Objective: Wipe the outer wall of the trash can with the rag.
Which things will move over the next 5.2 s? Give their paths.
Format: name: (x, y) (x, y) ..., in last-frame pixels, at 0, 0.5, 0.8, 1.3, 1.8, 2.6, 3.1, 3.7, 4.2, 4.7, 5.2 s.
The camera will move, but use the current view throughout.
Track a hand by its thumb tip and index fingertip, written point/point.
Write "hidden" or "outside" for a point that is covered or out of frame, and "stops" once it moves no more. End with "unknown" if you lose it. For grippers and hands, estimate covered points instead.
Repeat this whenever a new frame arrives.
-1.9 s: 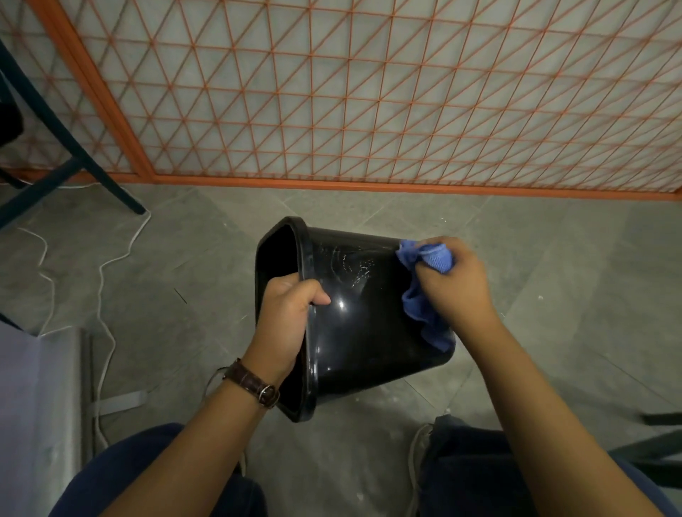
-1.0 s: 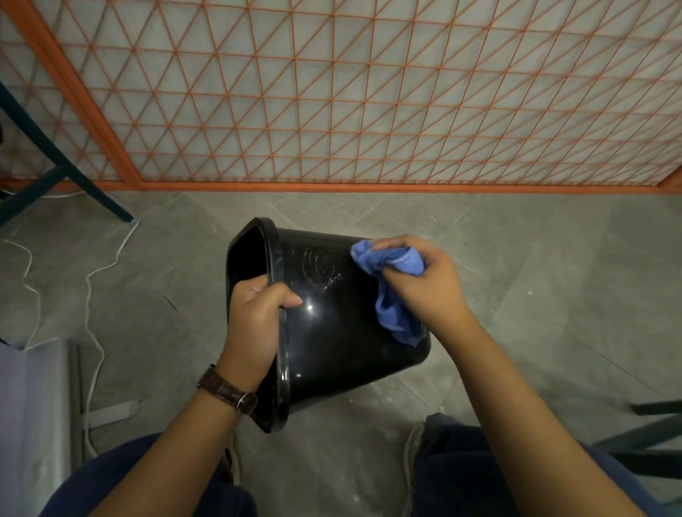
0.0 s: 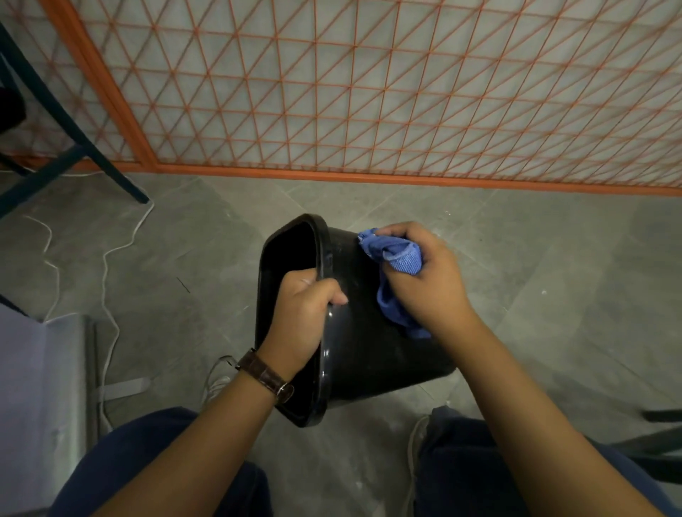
black plastic trash can: (346, 322) (333, 328) (337, 321) (326, 298) (335, 307) (339, 319) (331, 293) (312, 295) (317, 341) (328, 316) (321, 292)
blue rag: (394, 273) (372, 287) (362, 302) (401, 322) (359, 278) (370, 271) (372, 230) (327, 243) (327, 253) (386, 249) (412, 303)
left hand: (342, 294)/(343, 303) (342, 300)/(337, 311) (323, 287)/(313, 302) (306, 260)/(322, 256) (309, 264)/(316, 270) (340, 265)/(361, 266) (379, 290)/(371, 305) (375, 277)/(371, 303) (306, 242)/(302, 246) (309, 218)/(297, 233) (273, 203)/(266, 215)
right hand: (380, 253)/(372, 241) (355, 284)/(348, 267) (344, 310)/(340, 300) (385, 308)/(365, 295) (388, 278)/(369, 221) (365, 274)/(363, 239) (390, 212)/(385, 208) (318, 214)/(331, 206) (314, 229)/(325, 222) (382, 260)/(397, 239) (408, 298)/(431, 295)

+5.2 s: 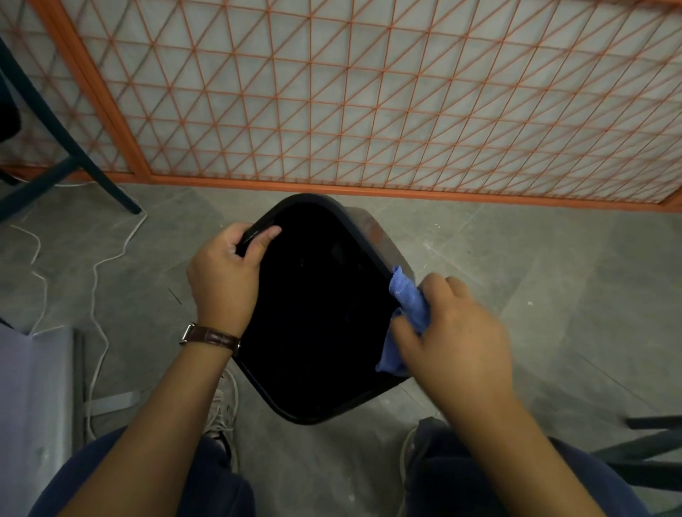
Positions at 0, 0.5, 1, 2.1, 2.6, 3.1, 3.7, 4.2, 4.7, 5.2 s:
black plastic trash can: (318, 307) (368, 296) (335, 273) (323, 277) (320, 284) (331, 293) (341, 294) (347, 297) (349, 304) (362, 308)
blue rag: (404, 318) (436, 231) (437, 164) (390, 277) (382, 295) (399, 300) (361, 291) (349, 301) (328, 302) (309, 301)
left hand: (272, 222)/(265, 233) (385, 391)/(390, 331) (331, 259)/(311, 301) (266, 241)/(268, 274) (278, 245)/(276, 290) (279, 246)/(280, 283) (298, 253)/(297, 271) (293, 250)/(286, 263) (290, 254)/(291, 270) (291, 260)/(298, 273)
right hand: (400, 313)/(421, 311) (411, 216)/(433, 220) (433, 137)/(431, 152) (384, 277)/(385, 257) (376, 296)/(364, 273) (394, 284)/(380, 274) (359, 295)/(346, 275) (347, 303)/(335, 285) (328, 315)/(316, 302) (300, 334)/(285, 297)

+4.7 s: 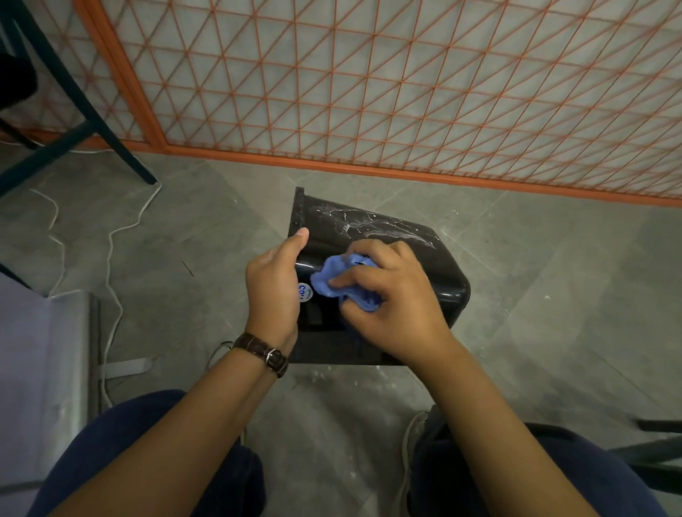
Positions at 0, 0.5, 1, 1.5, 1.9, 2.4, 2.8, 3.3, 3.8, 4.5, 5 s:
black plastic trash can: (368, 282) (381, 288) (385, 263) (363, 255) (367, 253) (360, 242) (368, 244) (366, 242) (371, 244) (362, 247) (368, 254)
blue rag: (345, 279) (325, 277) (329, 279) (436, 278) (460, 283) (450, 264) (448, 251) (438, 241) (446, 247) (419, 250) (441, 246)
left hand: (309, 227)/(309, 243) (309, 233)/(315, 248) (308, 215)/(311, 234) (302, 229)/(301, 269) (304, 232)/(322, 217) (298, 276)/(312, 240) (299, 288)/(328, 258) (290, 284)/(309, 256) (305, 290)/(329, 261) (310, 302)/(333, 271) (315, 300)/(331, 272)
right hand: (345, 293)/(333, 278) (315, 310)/(301, 271) (313, 306)/(304, 275) (431, 260)/(421, 252) (461, 249)/(457, 251) (456, 245)/(469, 236) (427, 260)/(459, 225) (427, 264)/(435, 219) (436, 254)/(443, 221) (416, 270)/(414, 226) (438, 256)/(433, 224)

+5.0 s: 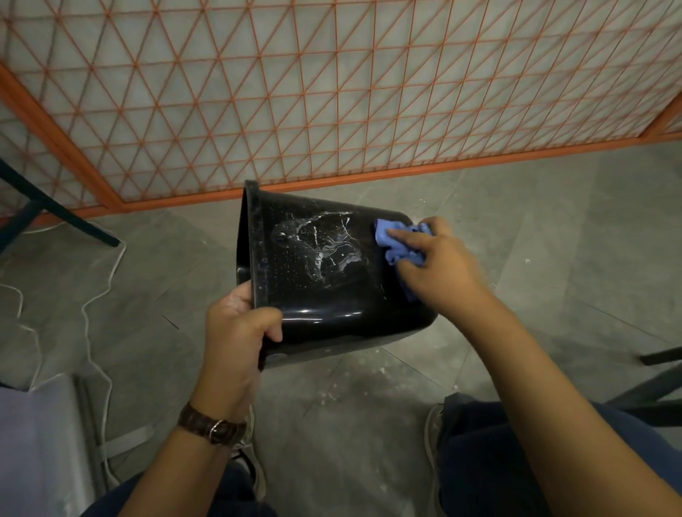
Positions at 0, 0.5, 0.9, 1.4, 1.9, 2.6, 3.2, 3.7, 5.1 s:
black plastic trash can: (325, 275) (309, 271) (306, 272) (305, 277) (308, 281) (302, 283) (323, 296) (325, 291) (339, 285)
blue rag: (401, 245) (376, 255) (364, 257) (356, 273) (365, 268) (336, 285) (338, 271) (320, 296) (388, 258)
left hand: (282, 335)/(292, 302) (288, 335)/(289, 311) (287, 336)/(289, 309) (278, 335)/(284, 304) (291, 336)/(295, 309) (291, 335)/(297, 303) (308, 337)/(317, 301) (304, 337)/(315, 306) (296, 341)/(306, 307)
right hand: (400, 256)/(388, 226) (376, 274)/(366, 236) (361, 277)/(349, 242) (359, 284)/(336, 261) (363, 271)/(347, 253) (338, 305)/(316, 276) (336, 293)/(318, 262) (325, 320)/(296, 292) (386, 267)/(368, 244)

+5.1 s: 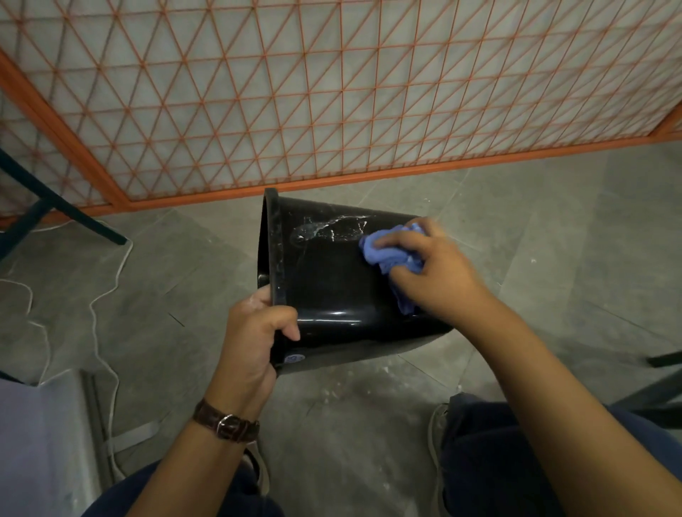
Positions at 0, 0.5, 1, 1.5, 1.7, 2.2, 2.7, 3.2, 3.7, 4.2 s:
black plastic trash can: (343, 282) (336, 275) (337, 279) (354, 293) (363, 296) (361, 305) (357, 313) (351, 311) (333, 302) (316, 304)
blue rag: (392, 256) (392, 236) (383, 246) (385, 239) (388, 246) (390, 251) (386, 252) (380, 254) (331, 312) (354, 319)
left hand: (300, 338)/(310, 304) (310, 344)/(319, 331) (309, 344)/(319, 327) (321, 354)/(334, 344) (314, 350)/(325, 334) (327, 354)/(337, 344) (335, 354)/(337, 349) (337, 354)/(337, 355) (301, 347)/(305, 338) (276, 335)/(281, 307)
right hand: (390, 265)/(372, 242) (384, 246)/(382, 211) (374, 260)/(372, 218) (380, 255)/(372, 218) (385, 248)/(372, 225) (386, 250)/(376, 233) (384, 251)/(367, 228) (381, 257)/(360, 230) (336, 318)/(305, 310) (363, 336)/(335, 341)

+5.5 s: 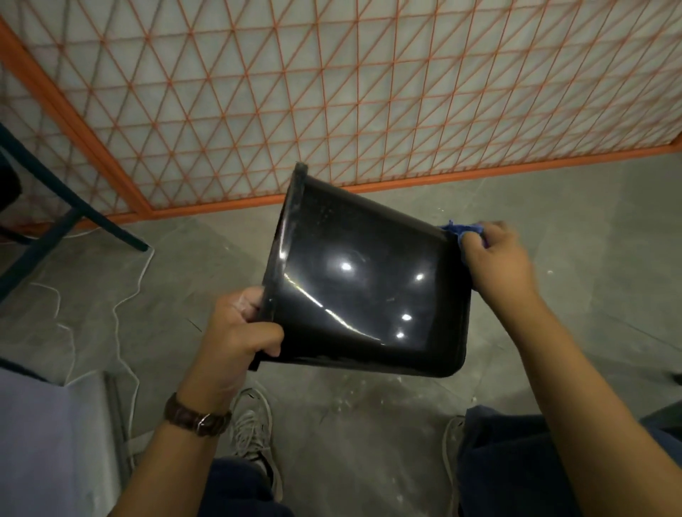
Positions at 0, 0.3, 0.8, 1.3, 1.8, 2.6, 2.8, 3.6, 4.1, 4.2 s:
black plastic trash can: (364, 282) (357, 314) (322, 310) (343, 298) (329, 303) (324, 361) (324, 341) (324, 301) (393, 287) (386, 303)
blue rag: (462, 232) (413, 246) (396, 246) (329, 199) (389, 264) (324, 270) (327, 261) (368, 277) (455, 236) (461, 251)
left hand: (285, 353)/(287, 330) (327, 357)/(320, 355) (338, 341)/(333, 345) (372, 321)/(378, 300) (373, 344)/(381, 332) (287, 262)/(282, 280) (266, 249)/(266, 275) (237, 280)/(251, 289) (430, 379)/(391, 363) (387, 331)/(350, 355)
right hand: (467, 234)/(457, 250) (411, 240)/(408, 244) (401, 212)/(406, 203) (338, 210)/(342, 189) (343, 233)/(333, 213) (336, 292)/(334, 269) (348, 280)/(341, 262) (364, 309)/(370, 263) (454, 247)/(460, 220) (457, 223)/(466, 216)

